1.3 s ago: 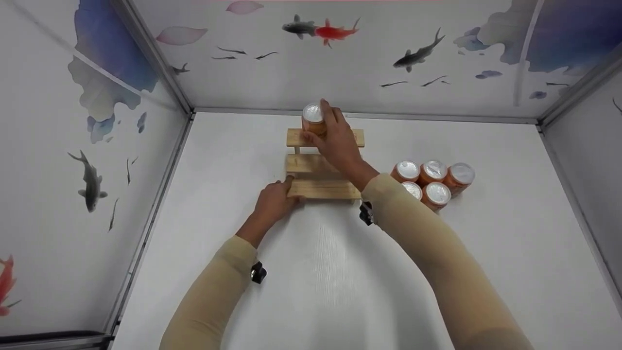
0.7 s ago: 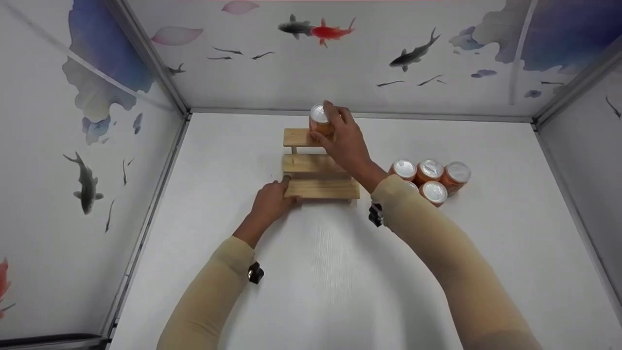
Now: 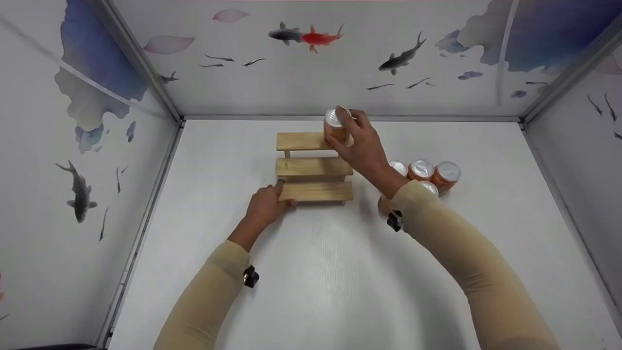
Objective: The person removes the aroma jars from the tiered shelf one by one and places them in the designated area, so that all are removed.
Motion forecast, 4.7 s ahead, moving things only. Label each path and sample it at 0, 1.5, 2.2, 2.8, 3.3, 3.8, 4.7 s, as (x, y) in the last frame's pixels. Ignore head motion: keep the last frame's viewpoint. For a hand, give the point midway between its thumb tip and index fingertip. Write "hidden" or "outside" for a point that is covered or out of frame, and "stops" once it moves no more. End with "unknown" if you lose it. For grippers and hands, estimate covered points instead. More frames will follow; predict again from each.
orange jar with silver lid: (337, 125) (407, 147) (442, 165) (457, 180) (462, 186) (458, 196) (451, 201)
right hand: (336, 126) (408, 145) (441, 164) (456, 178) (462, 184) (459, 194) (453, 198)

